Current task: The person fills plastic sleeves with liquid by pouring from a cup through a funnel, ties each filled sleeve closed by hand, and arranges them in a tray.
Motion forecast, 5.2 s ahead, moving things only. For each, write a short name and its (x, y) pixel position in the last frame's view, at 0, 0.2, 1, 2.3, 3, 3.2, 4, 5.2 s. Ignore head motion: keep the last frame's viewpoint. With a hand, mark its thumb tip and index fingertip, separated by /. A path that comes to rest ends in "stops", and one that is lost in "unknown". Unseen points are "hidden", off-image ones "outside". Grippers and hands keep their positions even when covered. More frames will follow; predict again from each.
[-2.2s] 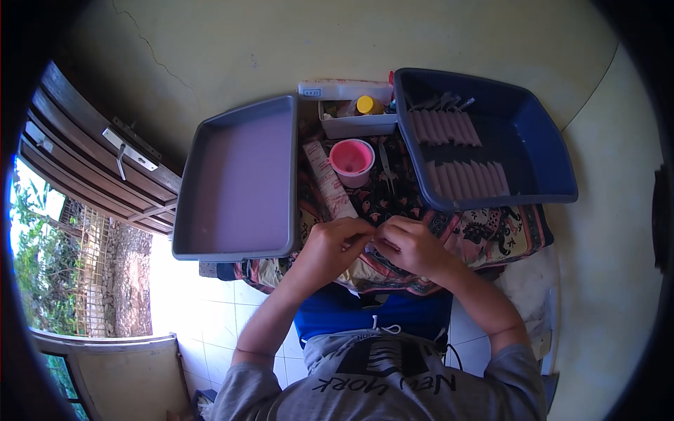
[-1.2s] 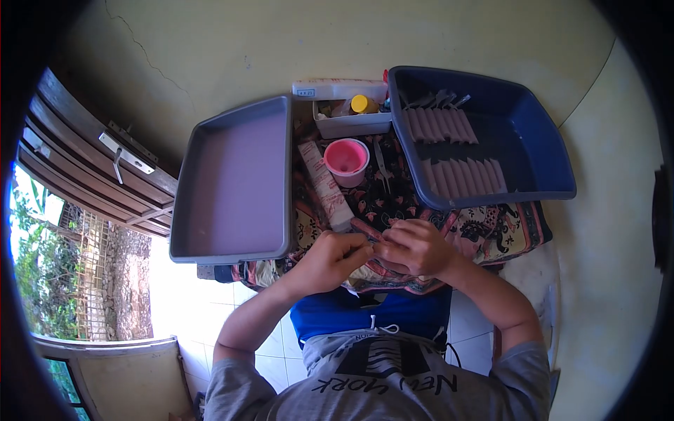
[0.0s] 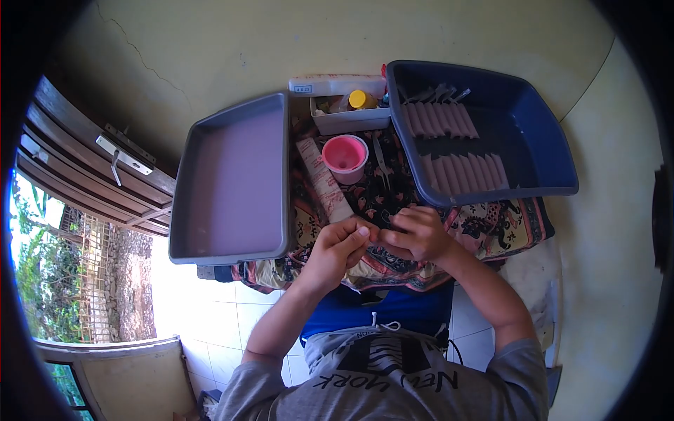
knotted purple-filled plastic sleeve: (374, 239) (375, 238) (376, 234) (368, 232) (359, 235) (354, 232) (356, 236) (428, 186)
left hand: (365, 226)/(376, 235) (367, 225)/(375, 234) (370, 218)/(379, 231) (359, 219)/(368, 226) (346, 216)/(351, 232) (349, 217)/(356, 228) (333, 215)/(346, 227) (420, 213)/(408, 190)
right hand: (384, 241)/(388, 236) (386, 242)/(389, 236) (383, 235)/(388, 231) (373, 226)/(369, 217) (367, 231)/(363, 221) (365, 232)/(362, 222) (368, 239)/(368, 229) (435, 189)/(445, 163)

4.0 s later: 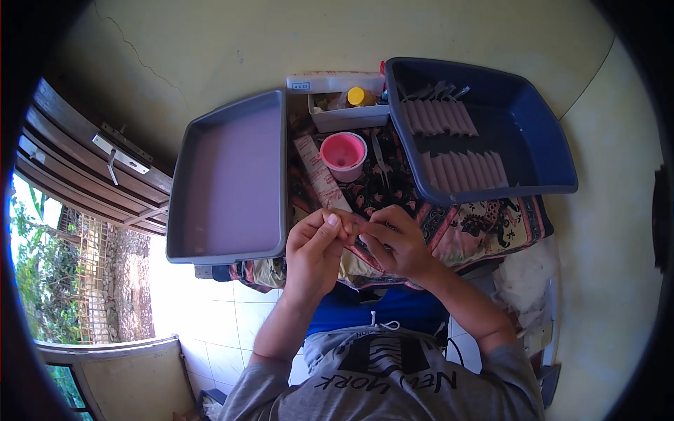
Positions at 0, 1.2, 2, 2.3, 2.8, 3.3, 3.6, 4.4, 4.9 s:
knotted purple-filled plastic sleeve: (355, 235) (425, 185) (485, 126) (481, 111) (473, 119) (472, 123) (471, 121) (470, 121) (477, 119)
left hand: (332, 214)/(346, 226) (420, 211)/(408, 188) (474, 139)/(468, 130) (475, 111)/(473, 108) (465, 148)/(464, 141) (463, 149)/(460, 138) (463, 150)/(460, 138) (462, 153)/(459, 140) (468, 119)/(463, 113)
right hand: (367, 238)/(367, 228) (436, 187)/(446, 161) (488, 129)/(487, 118) (487, 122)/(484, 113) (482, 132)/(481, 122) (484, 139)/(481, 123) (484, 136)/(478, 117) (487, 131)/(485, 127) (486, 116)/(486, 114)

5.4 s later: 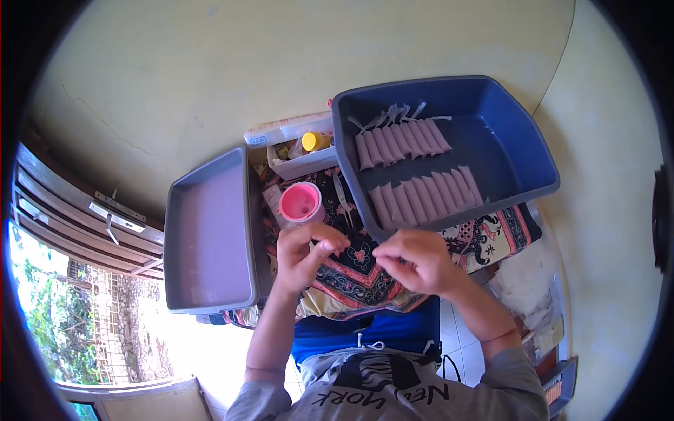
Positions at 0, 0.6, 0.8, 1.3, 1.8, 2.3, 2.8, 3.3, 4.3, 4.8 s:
clear plastic sleeve: hidden hidden hidden hidden hidden (303, 254) (300, 262) (305, 301) (299, 274) (303, 265)
left hand: (333, 240)/(338, 244) (302, 268)/(306, 252) (308, 269)/(312, 258) (300, 265)/(300, 257) (298, 268)/(299, 257) (300, 265)/(294, 251) (310, 269)/(300, 248) (295, 296)/(302, 280) (297, 279)/(296, 276) (299, 264)/(299, 262)
right hand: (381, 262)/(381, 255) (321, 260)/(321, 253) (320, 260)/(319, 252) (321, 261)/(312, 252) (317, 257)/(313, 251) (313, 248)/(313, 244) (318, 256)/(313, 253) (313, 283)/(314, 285) (297, 215)/(295, 208) (307, 215)/(303, 209)

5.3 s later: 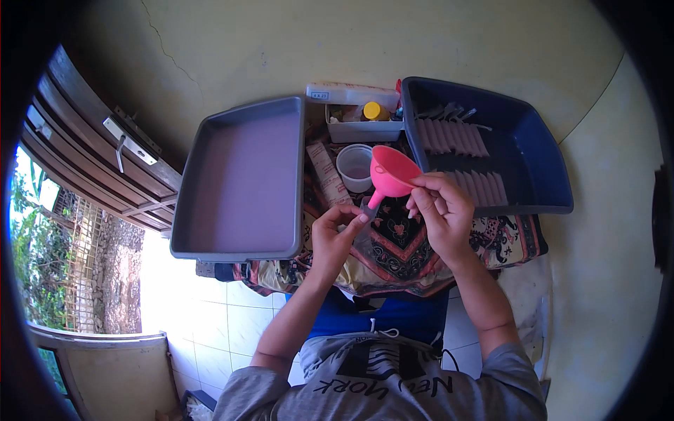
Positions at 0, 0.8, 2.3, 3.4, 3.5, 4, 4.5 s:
pink funnel: (392, 175) (357, 202) (368, 193) (367, 183) stops
translucent plastic cup: (356, 167) (356, 167) (376, 135) (392, 129) (394, 129) (391, 131) (386, 129)
clear plastic sleeve: (363, 224) (362, 243) stops
left hand: (365, 216)/(362, 214) (365, 235)/(363, 221) (374, 220)/(370, 208) stops
right hand: (417, 191)/(413, 181) (374, 222)/(369, 209) (404, 157)/(412, 173) (416, 144)/(426, 172) (417, 144)/(427, 173) (414, 149)/(424, 174) (408, 162)/(416, 175)

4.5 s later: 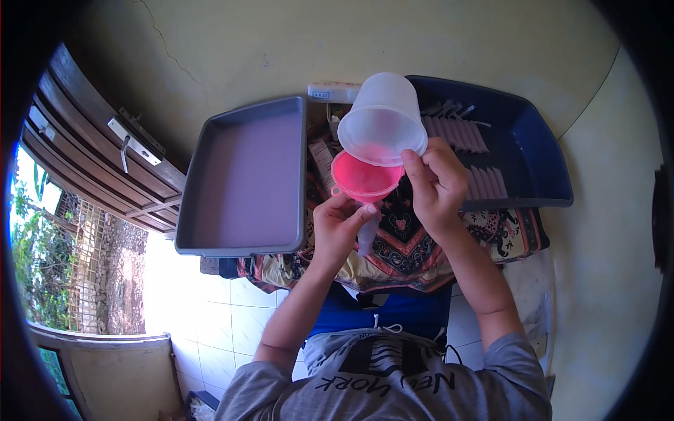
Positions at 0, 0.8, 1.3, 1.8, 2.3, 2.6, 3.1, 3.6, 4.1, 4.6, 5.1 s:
pink funnel: (366, 178) (366, 181) (344, 170) (325, 164) (324, 157) (323, 161) (228, 217) (195, 216) (225, 213) (365, 191) (376, 181)
translucent plastic cup: (383, 120) (387, 118) (401, 119) (365, 150) (362, 154) (366, 151) (268, 168) (257, 191) (272, 161) (358, 114) (382, 122)
clear plastic sleeve: (366, 233) (367, 233) (359, 230) (350, 224) (345, 218) (346, 214) (283, 271) (240, 260) (261, 254) (363, 244) (374, 230)
left hand: (376, 206)/(372, 196) (373, 209)/(369, 195) (355, 200)/(355, 192) (339, 195)/(341, 189) (337, 187)/(339, 183) (338, 195)/(338, 185) (253, 242)/(256, 231) (216, 237)/(219, 228) (248, 240)/(248, 230) (366, 228)/(364, 210) (379, 214)/(377, 201)
right hand: (406, 153)/(414, 165) (398, 167)/(412, 172) (422, 140)/(414, 160) (376, 153)/(374, 169) (371, 151)/(372, 166) (372, 153)/(372, 167) (290, 179)/(303, 179) (280, 201)/(287, 198) (300, 157)/(310, 171) (394, 115)/(397, 138) (417, 131)/(432, 155)

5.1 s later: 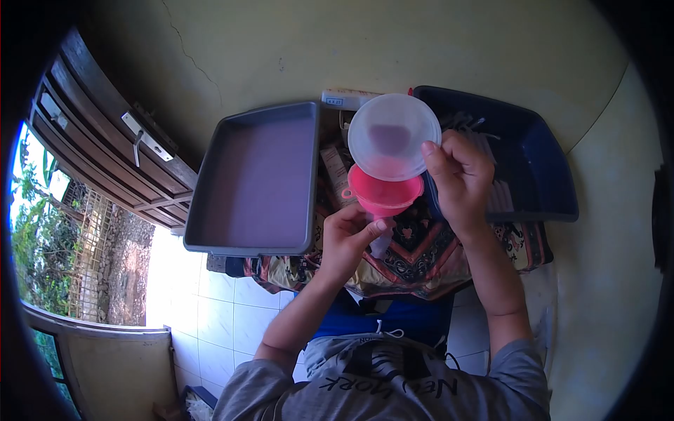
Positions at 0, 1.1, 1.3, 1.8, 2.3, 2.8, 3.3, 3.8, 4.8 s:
pink funnel: (385, 191) (375, 192) (374, 182) (348, 175) (338, 176) (353, 176) (377, 134) (365, 156) (371, 157)
translucent plastic cup: (394, 137) (384, 141) (403, 126) (385, 139) (366, 152) (366, 157) stops
clear plastic sleeve: (381, 238) (374, 241) (373, 237) (359, 233) (354, 229) (357, 231) (358, 227) (357, 220) (384, 227)
left hand: (386, 222)/(385, 209) (378, 218)/(377, 208) (377, 218)/(375, 206) (356, 209)/(356, 200) (347, 210)/(348, 201) (358, 208)/(356, 199) (354, 196)/(356, 192) (359, 206)/(358, 202) (375, 220)/(381, 210)
right hand: (427, 144)/(440, 168) (415, 159)/(428, 174) (429, 138)/(432, 162) (407, 145)/(404, 163) (379, 155)/(378, 170) (406, 158)/(401, 154) (375, 146)/(385, 142) (379, 175)/(375, 159) (386, 207)/(384, 209)

